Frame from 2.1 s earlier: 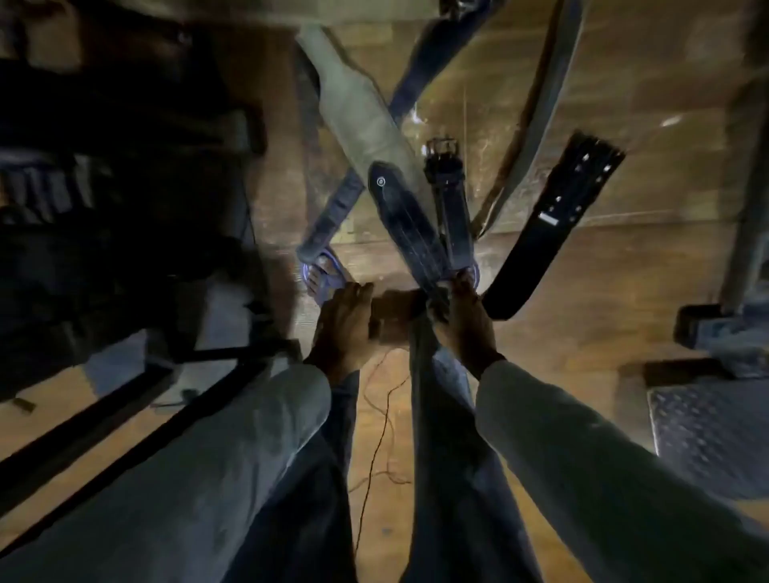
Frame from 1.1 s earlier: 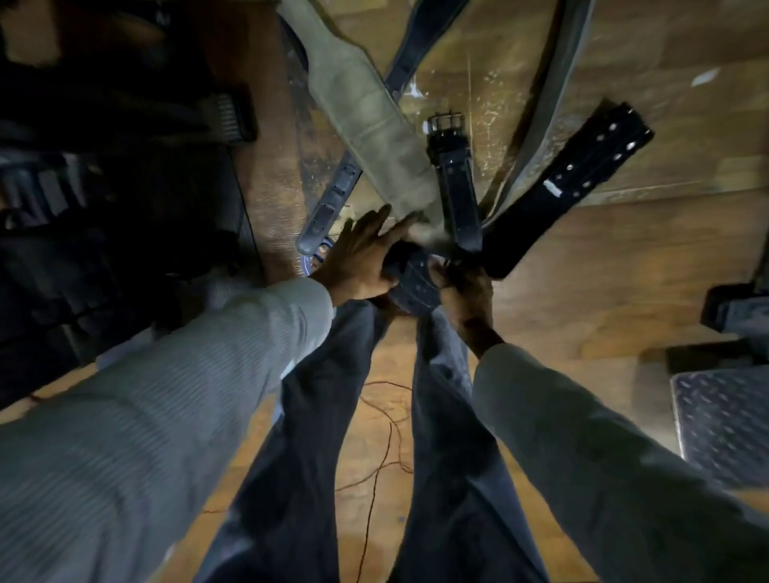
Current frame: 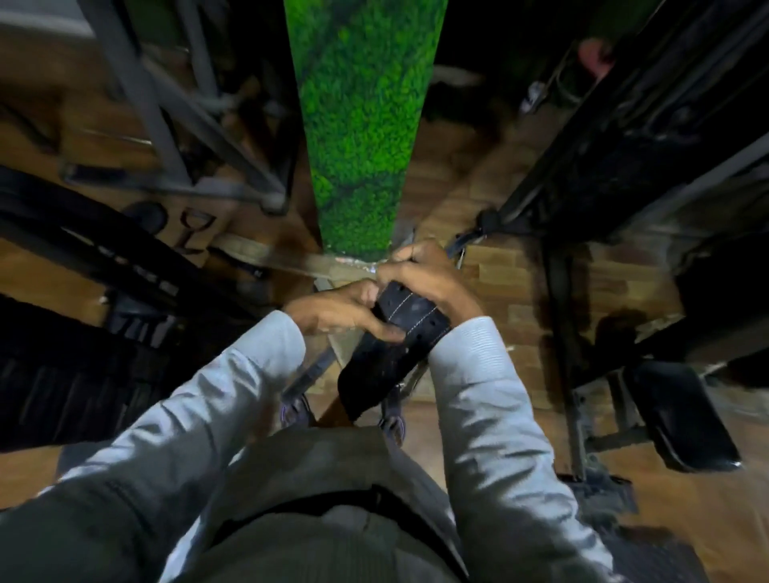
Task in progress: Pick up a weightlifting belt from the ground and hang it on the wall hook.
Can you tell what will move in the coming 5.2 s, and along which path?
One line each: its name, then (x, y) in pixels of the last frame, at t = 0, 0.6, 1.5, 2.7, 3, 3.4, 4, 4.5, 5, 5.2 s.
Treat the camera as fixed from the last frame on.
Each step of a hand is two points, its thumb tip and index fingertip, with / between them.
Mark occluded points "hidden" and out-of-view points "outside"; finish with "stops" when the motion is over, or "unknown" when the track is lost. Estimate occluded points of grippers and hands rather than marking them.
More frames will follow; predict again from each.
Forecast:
wide black USI weightlifting belt: (387, 346) (358, 256) (322, 244) (341, 233) (334, 217) (332, 205) (311, 203) (284, 195) (357, 73) outside
left hand: (400, 343)/(411, 325) (366, 234)/(372, 230) (295, 236)/(321, 226) (298, 177)/(315, 171) (276, 207)/(297, 218) (300, 114)/(279, 81) (254, 71)/(236, 18) (201, 31)/outside outside outside
right hand: (379, 278)/(394, 282) (362, 168)/(344, 193) (338, 190)/(341, 167) (388, 144)/(346, 169) (342, 147)/(349, 134) (341, 167)/(334, 126) (295, 90)/(315, 28) (236, 37)/outside outside outside

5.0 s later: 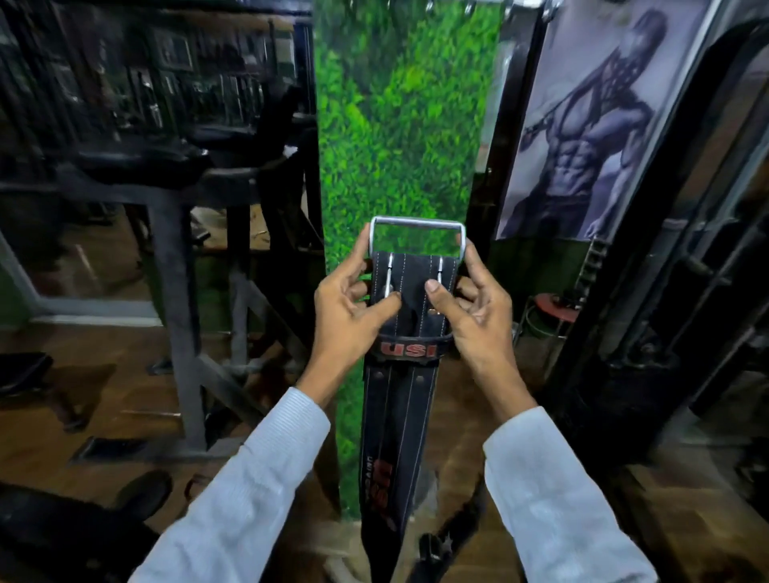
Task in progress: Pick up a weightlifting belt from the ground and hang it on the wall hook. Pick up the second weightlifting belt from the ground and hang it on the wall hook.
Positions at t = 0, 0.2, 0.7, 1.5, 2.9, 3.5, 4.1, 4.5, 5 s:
wide black USI weightlifting belt: (402, 391) (454, 314) (546, 154) (543, 193) (481, 262) stops
black Tenstar leather weightlifting belt: (451, 539) (451, 539) (451, 539) (451, 539) (451, 539) (451, 539) (451, 539) (451, 539) (396, 577)
left hand: (398, 296)/(367, 227) (439, 218)/(410, 149) (558, 46)/outside (529, 169)/(520, 146) (420, 557)/(411, 556) outside outside outside outside
right hand: (428, 284)/(461, 239) (470, 209)/(499, 159) (576, 41)/outside (560, 124)/(541, 142) (441, 569)/(440, 565) outside outside outside outside

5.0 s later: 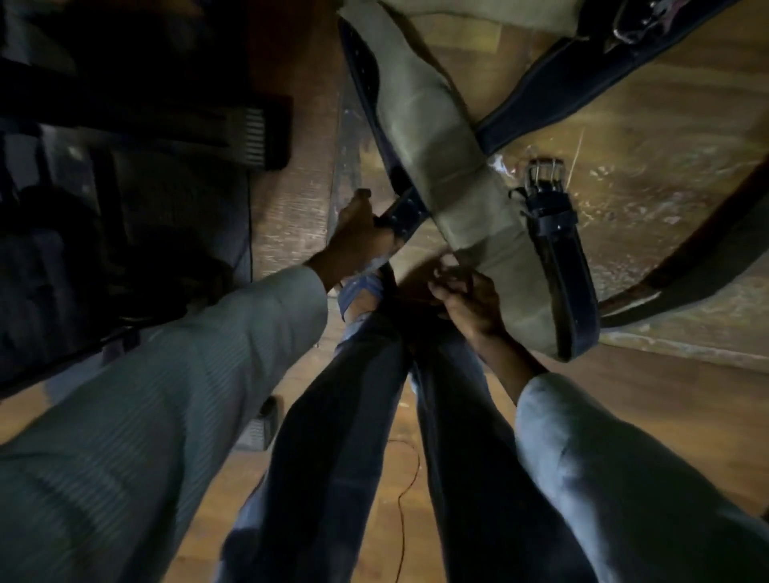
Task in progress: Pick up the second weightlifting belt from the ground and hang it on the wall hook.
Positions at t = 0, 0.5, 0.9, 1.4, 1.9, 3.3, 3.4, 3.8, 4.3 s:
black Tenstar leather weightlifting belt: (571, 72) outside hidden hidden hidden hidden hidden hidden hidden
left hand: (398, 236)/(380, 202) (451, 237)/(449, 222) unknown
right hand: (427, 285)/(434, 274) (411, 338)/(423, 329) unknown

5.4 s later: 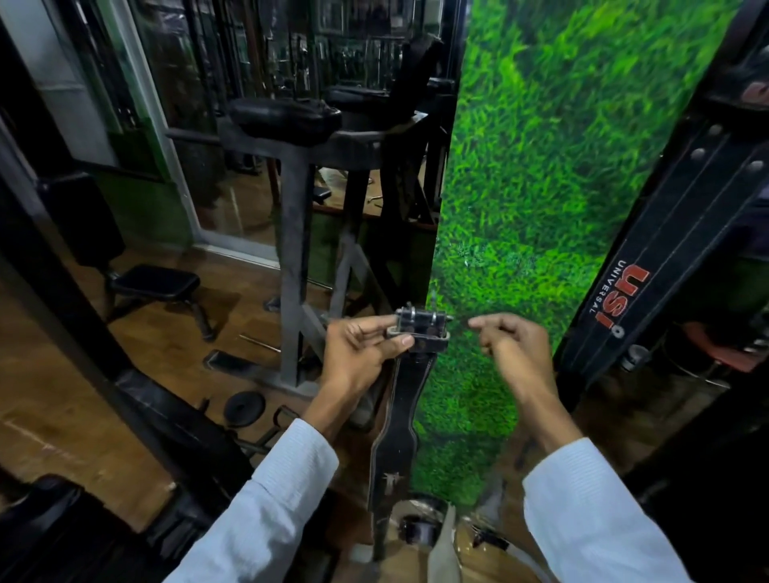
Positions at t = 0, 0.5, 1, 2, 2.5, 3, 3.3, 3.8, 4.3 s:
black Tenstar leather weightlifting belt: (399, 433) (403, 440) (417, 439) (526, 370) (615, 287) (633, 284) (605, 296) (590, 304) (589, 325)
left hand: (409, 343)/(408, 320) (424, 333)/(425, 312) (443, 324)/(447, 302) (634, 97)/(626, 106) outside outside outside (703, 133)/(665, 139) (604, 282)/(603, 274)
right hand: (480, 332)/(468, 323) (500, 256)/(441, 296) (481, 279)/(475, 293) (611, 240)/(602, 243) outside/(744, 89) outside/(757, 66) (733, 100)/(713, 113) (670, 197)/(664, 204) (628, 285)/(628, 283)

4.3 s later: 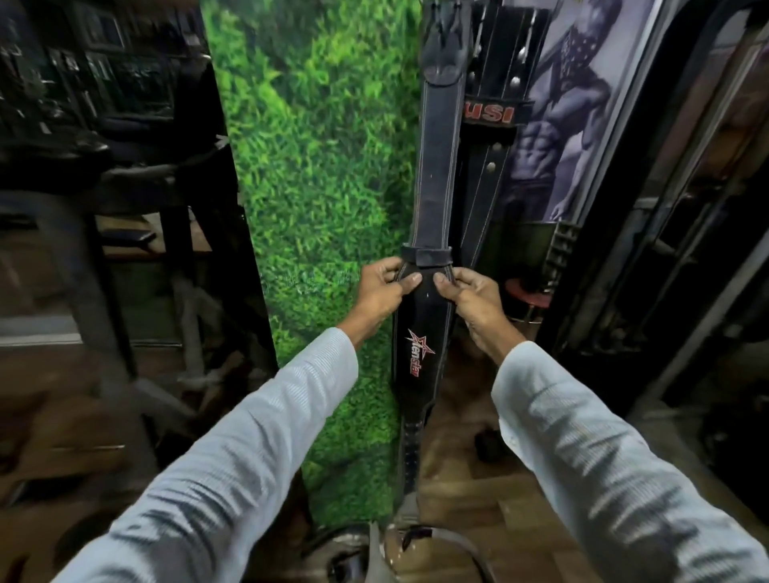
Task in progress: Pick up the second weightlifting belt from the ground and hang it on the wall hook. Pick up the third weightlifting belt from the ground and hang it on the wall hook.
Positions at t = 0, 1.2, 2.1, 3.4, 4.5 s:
black Tenstar leather weightlifting belt: (423, 319) (368, 355) stops
black Tenstar belt with white stitching: (457, 541) (457, 541) (457, 541) outside outside
left hand: (416, 282)/(414, 275) (390, 531)/(384, 525) outside outside outside
right hand: (433, 281)/(433, 279) (410, 555)/(411, 545) outside outside (399, 581)/(400, 579)

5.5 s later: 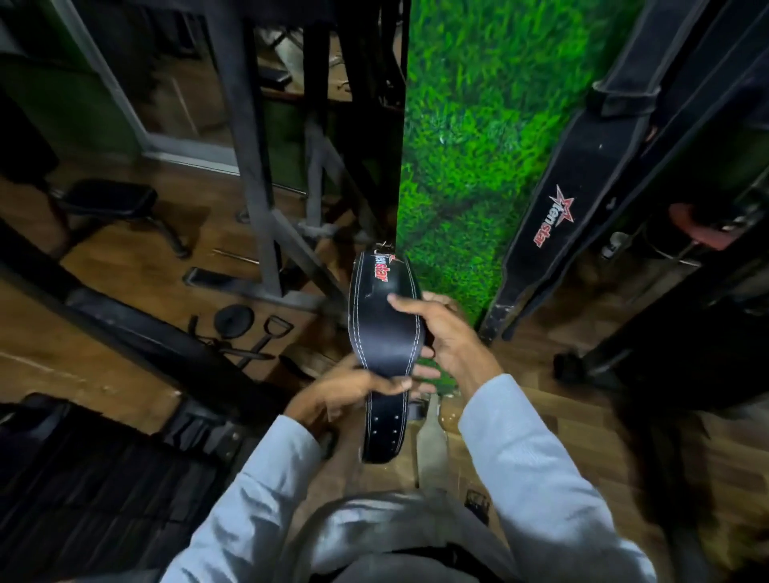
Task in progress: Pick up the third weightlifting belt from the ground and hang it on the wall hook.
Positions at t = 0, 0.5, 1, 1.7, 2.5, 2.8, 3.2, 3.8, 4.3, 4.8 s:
black Tenstar belt with white stitching: (384, 319) (350, 259) (351, 226) (382, 260) (380, 274) (377, 285) (383, 288) (422, 273) (490, 212) (530, 133)
left hand: (408, 389)/(424, 360) (354, 280)/(348, 269) (336, 259)/(337, 243) (359, 211)/(367, 198) (387, 150)/(390, 125) (398, 154)/(402, 129) (399, 138)/(403, 112) (409, 58)/outside outside outside
right hand: (387, 299)/(389, 311) (362, 333)/(359, 306) (357, 213)/(356, 172) (371, 173)/(375, 149) (489, 5)/(407, 79) outside/(408, 49) outside/(462, 23) outside outside outside

